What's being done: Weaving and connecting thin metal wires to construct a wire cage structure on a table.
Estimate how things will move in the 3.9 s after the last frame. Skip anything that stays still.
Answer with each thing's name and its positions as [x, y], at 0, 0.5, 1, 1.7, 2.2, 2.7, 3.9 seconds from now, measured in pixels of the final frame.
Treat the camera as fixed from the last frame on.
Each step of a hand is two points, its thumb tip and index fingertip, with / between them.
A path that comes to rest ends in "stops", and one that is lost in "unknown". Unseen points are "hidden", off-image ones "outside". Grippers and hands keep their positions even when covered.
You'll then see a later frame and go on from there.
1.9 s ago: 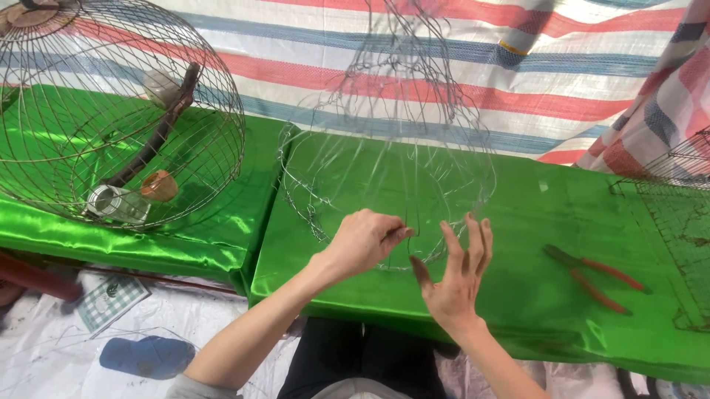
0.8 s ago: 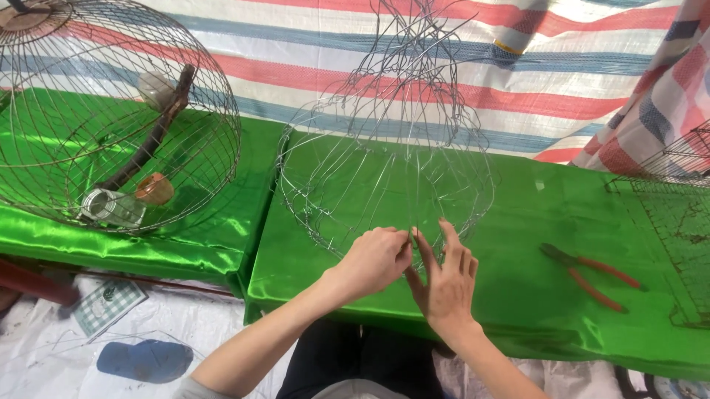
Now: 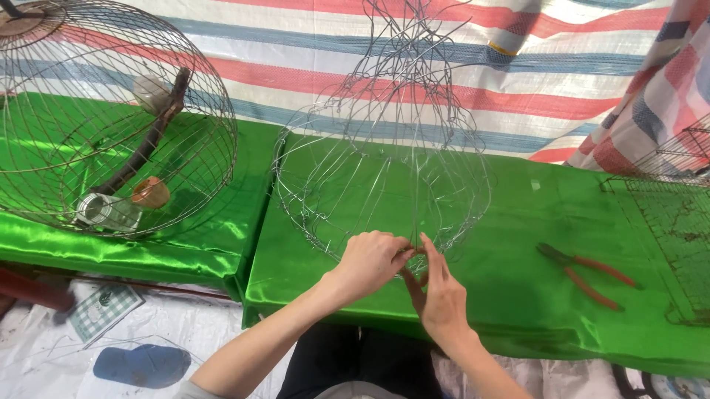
left hand: [413, 251]/[404, 255] [412, 247]/[401, 254] [412, 248]/[407, 252] [410, 248]/[410, 249] [401, 252]/[403, 252] [400, 250]/[404, 252] [391, 263]/[399, 244]
right hand: [407, 274]/[426, 240] [404, 269]/[415, 235] [409, 271]/[418, 231] [424, 275]/[423, 231] [417, 246]/[411, 236] [420, 243]/[421, 239] [419, 238]/[420, 230]

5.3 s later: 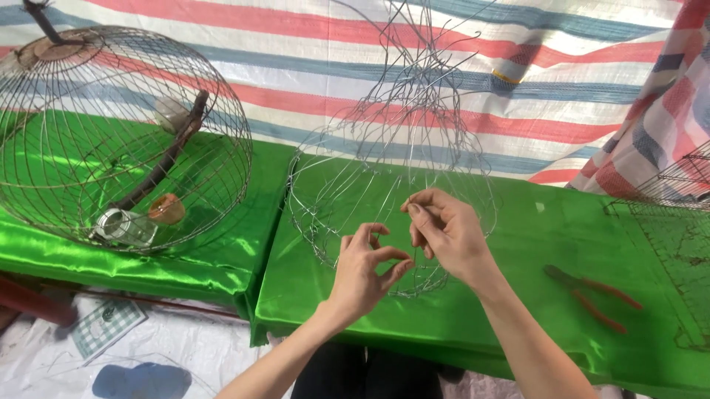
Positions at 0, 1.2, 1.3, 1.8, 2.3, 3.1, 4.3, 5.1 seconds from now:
left hand: [407, 264]/[401, 262] [423, 275]/[416, 264] [424, 274]/[417, 264] [424, 275]/[418, 264] [425, 281]/[420, 269] [423, 280]/[419, 269] [416, 271]/[413, 267] [424, 264]/[419, 226]
right hand: [413, 210]/[403, 213] [458, 177]/[448, 136] [456, 174]/[445, 139] [449, 177]/[447, 165] [461, 184]/[440, 200] [436, 201]/[426, 215] [414, 161]/[430, 200] [413, 143]/[430, 184]

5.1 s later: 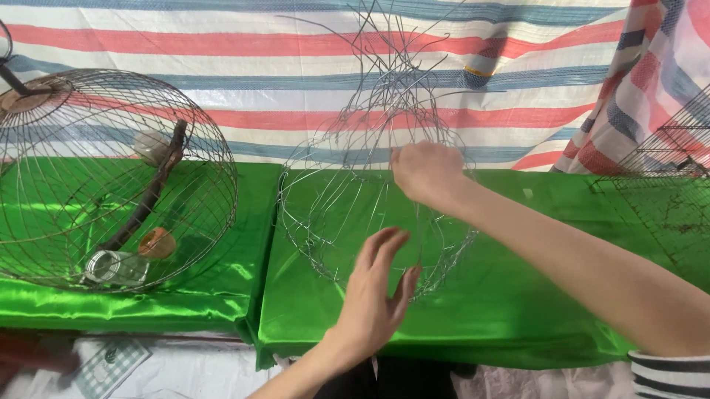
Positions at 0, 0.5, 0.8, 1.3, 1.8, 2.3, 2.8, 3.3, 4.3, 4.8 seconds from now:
left hand: [415, 270]/[405, 232] [423, 238]/[415, 196] [413, 232]/[411, 191] [405, 221]/[397, 188] [406, 210]/[399, 185] [399, 209]/[405, 194] [394, 207]/[398, 193] [399, 206]/[400, 191] [376, 176]/[379, 157] [409, 145]/[412, 152]
right hand: [391, 149]/[412, 188] [396, 163]/[411, 182] [394, 175]/[412, 193] [387, 178]/[403, 192] [400, 170]/[393, 178] [396, 165]/[389, 163] [389, 167]/[378, 165] [390, 167]/[388, 166] [388, 171]/[384, 171] [400, 183]/[389, 178]

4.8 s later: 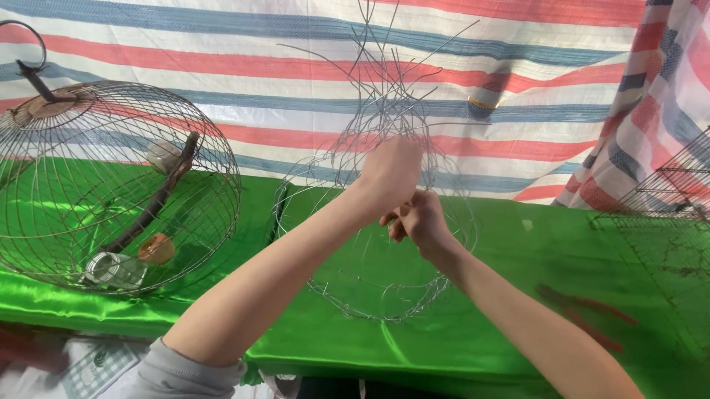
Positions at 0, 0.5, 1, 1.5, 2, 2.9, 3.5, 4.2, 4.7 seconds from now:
left hand: [407, 170]/[410, 176] [400, 173]/[401, 175] [402, 169]/[403, 174] [397, 169]/[397, 173] [401, 164]/[402, 173] [402, 163]/[402, 172] [402, 161]/[402, 186] [402, 171]/[395, 177] [401, 158]/[399, 169]
right hand: [397, 205]/[386, 200] [389, 196]/[386, 194] [392, 206]/[378, 203] [389, 201]/[379, 204] [392, 203]/[380, 201] [395, 182]/[382, 195] [416, 161]/[381, 193] [419, 157]/[386, 186] [390, 187]/[387, 189]

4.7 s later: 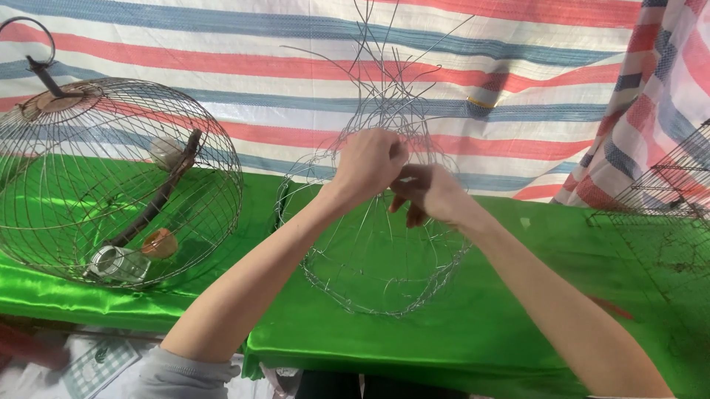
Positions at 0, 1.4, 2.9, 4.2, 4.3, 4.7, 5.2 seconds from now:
unfinished silver wire cage: [380, 199] [379, 201] [378, 200] [378, 193] [378, 192] [374, 191] [366, 196]
left hand: [400, 153]/[397, 164] [392, 284]/[388, 274] [388, 285]/[388, 289] [330, 287]/[338, 274] [329, 291]/[337, 276] [336, 287]/[322, 281] [356, 284]/[358, 270]
right hand: [389, 181]/[386, 183] [393, 182]/[388, 188] [395, 168]/[389, 180] [406, 144]/[402, 156] [406, 144]/[403, 159] [406, 134]/[401, 150] [393, 145]/[388, 161]

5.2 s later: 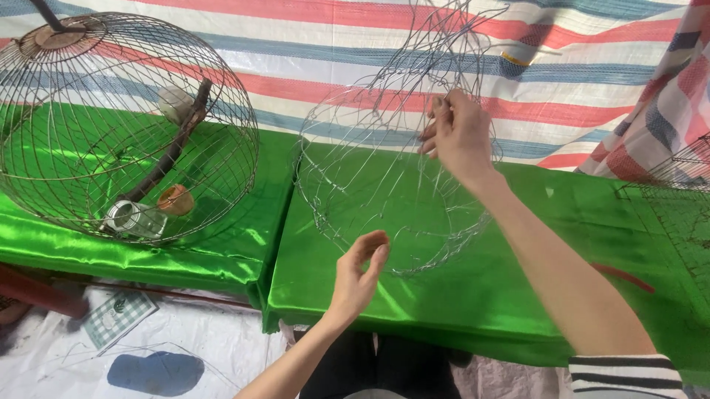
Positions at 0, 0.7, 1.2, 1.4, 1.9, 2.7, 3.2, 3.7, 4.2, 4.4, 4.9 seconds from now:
left hand: [386, 248]/[386, 234] [399, 233]/[407, 243] [402, 230]/[405, 242] [401, 229]/[406, 242] [401, 231]/[406, 244] [404, 231]/[407, 245] [402, 231]/[407, 246] [402, 230]/[405, 245] [402, 228]/[405, 244] [401, 229]/[406, 244] [384, 223]/[408, 230]
right hand: [439, 98]/[430, 117] [422, 119]/[415, 134] [430, 121]/[426, 130] [432, 120]/[428, 127] [426, 143]/[417, 136] [418, 150]/[410, 141] [418, 149]/[409, 146] [427, 149]/[414, 145] [430, 150]/[415, 148] [428, 146]/[416, 145] [429, 136]/[418, 141]

